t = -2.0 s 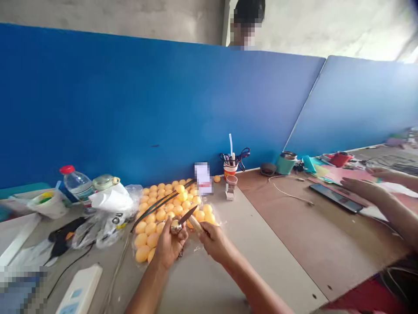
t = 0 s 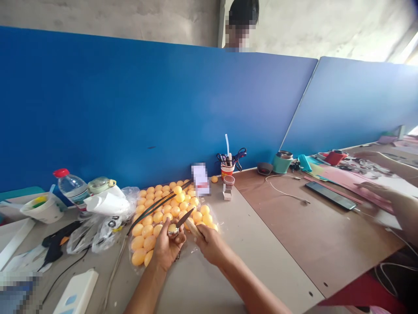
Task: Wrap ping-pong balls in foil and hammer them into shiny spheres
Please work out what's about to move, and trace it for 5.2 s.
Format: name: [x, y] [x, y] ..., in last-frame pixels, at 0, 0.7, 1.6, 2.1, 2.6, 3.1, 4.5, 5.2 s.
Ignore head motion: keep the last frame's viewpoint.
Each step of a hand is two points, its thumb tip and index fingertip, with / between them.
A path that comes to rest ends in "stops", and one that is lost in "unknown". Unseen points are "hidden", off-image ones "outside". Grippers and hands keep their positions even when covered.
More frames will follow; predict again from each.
foil-wrapped orange ping-pong ball: [172, 231] [172, 232] [173, 230] [176, 222] stops
left hand: [172, 218]/[176, 223] [173, 219]/[175, 224] [173, 219]/[176, 225] [174, 220]/[176, 211] [175, 218]/[179, 219] [175, 218]/[178, 223] [176, 218]/[180, 214] [176, 218]/[180, 214]

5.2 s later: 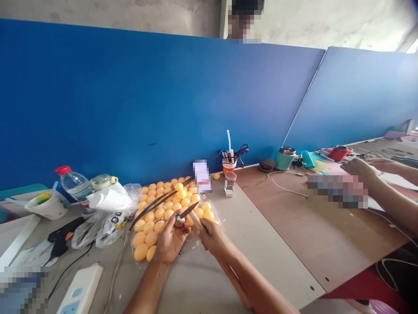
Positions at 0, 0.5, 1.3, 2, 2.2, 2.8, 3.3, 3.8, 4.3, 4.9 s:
right hand: [199, 232]/[202, 234] [199, 233]/[201, 234] [200, 231]/[204, 233] [201, 230]/[203, 232] [200, 231]/[203, 233] [200, 232]/[202, 234] [200, 231]/[202, 232] [198, 236]/[200, 236] [201, 230]/[202, 231] [203, 224]/[206, 227]

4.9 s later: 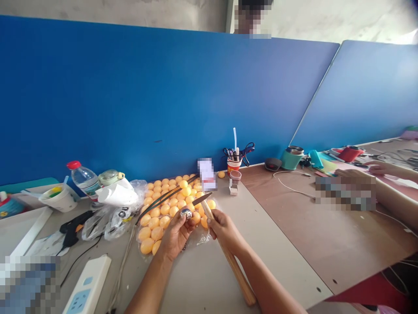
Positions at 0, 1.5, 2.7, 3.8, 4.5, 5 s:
wooden-handled hammer: [211, 218] [209, 221] [208, 220] [206, 221] [203, 224] [208, 220]
left hand: [187, 215]/[188, 211] [178, 211]/[184, 216] stops
right hand: [209, 221]/[211, 225] [205, 223]/[209, 227] [206, 223]/[209, 228] [205, 225]/[208, 229] [205, 230]/[209, 232] [205, 226]/[209, 229]

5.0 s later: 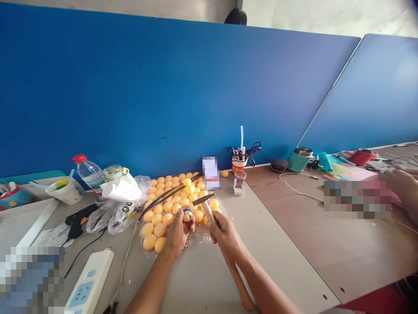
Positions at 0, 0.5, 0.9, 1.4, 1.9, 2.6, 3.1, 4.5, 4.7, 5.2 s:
wooden-handled hammer: [211, 219] [207, 220] [211, 219] [216, 214] [225, 209] [234, 211] [233, 224] stops
foil-wrapped orange ping-pong ball: [187, 215] [187, 216] [186, 215] [181, 212] [182, 215] [185, 218] [184, 218] [190, 211] [191, 211] [196, 214]
left hand: [184, 207]/[190, 211] [184, 207]/[191, 210] [184, 207]/[189, 209] [183, 208]/[184, 206] [185, 211]/[185, 206] [188, 213]/[187, 211] [184, 209]/[186, 212] [190, 213]/[189, 201] [192, 213]/[190, 203] [193, 216]/[196, 206]
right hand: [208, 225]/[212, 228] [207, 228]/[210, 230] [209, 224]/[213, 228] [214, 218]/[216, 224] [223, 213]/[219, 207] [234, 215]/[231, 203] [223, 211]/[216, 205] [208, 232]/[203, 229] [208, 228]/[206, 225] [209, 214]/[209, 221]

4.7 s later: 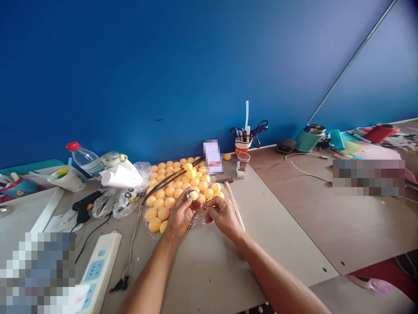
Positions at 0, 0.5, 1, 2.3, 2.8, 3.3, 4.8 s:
foil-wrapped orange ping-pong ball: [193, 195] [197, 198] [200, 203] stops
left hand: [193, 197]/[192, 187] [194, 200]/[197, 190] [197, 203]/[202, 194] [201, 205]/[205, 196] [200, 203]/[201, 194] unknown
right hand: [210, 211]/[208, 208] [211, 198]/[211, 204] [208, 203]/[209, 203] [208, 203]/[210, 205] [210, 202]/[212, 202] [210, 201]/[213, 203] [207, 204]/[209, 205]

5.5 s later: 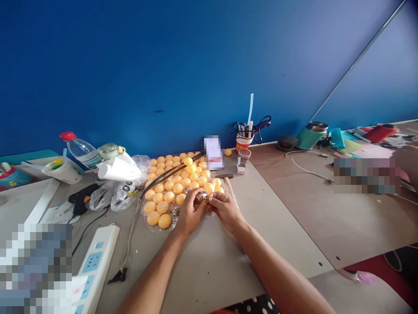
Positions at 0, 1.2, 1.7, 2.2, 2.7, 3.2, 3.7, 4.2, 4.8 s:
wooden-handled hammer: [235, 203] [235, 203] [235, 203] [235, 203] [235, 203] [234, 201] [237, 191] [239, 182] [232, 183]
foil-wrapped orange ping-pong ball: [202, 196] [203, 197] [203, 198] [205, 198] [198, 193] [189, 194] [191, 193] [195, 195] [195, 194]
left hand: [207, 202]/[204, 191] [202, 202]/[205, 191] [202, 203]/[205, 192] [202, 203]/[206, 191] [200, 195]/[197, 188] [187, 190]/[187, 187] [189, 189]/[190, 186] [201, 198]/[196, 188] [200, 198]/[196, 188]
right hand: [207, 198]/[210, 201] [207, 199]/[210, 202] [207, 199]/[210, 201] [207, 200]/[211, 202] [222, 189]/[223, 192] [230, 194]/[231, 189] [234, 190]/[231, 191] [233, 181]/[233, 182] [227, 186]/[226, 185]

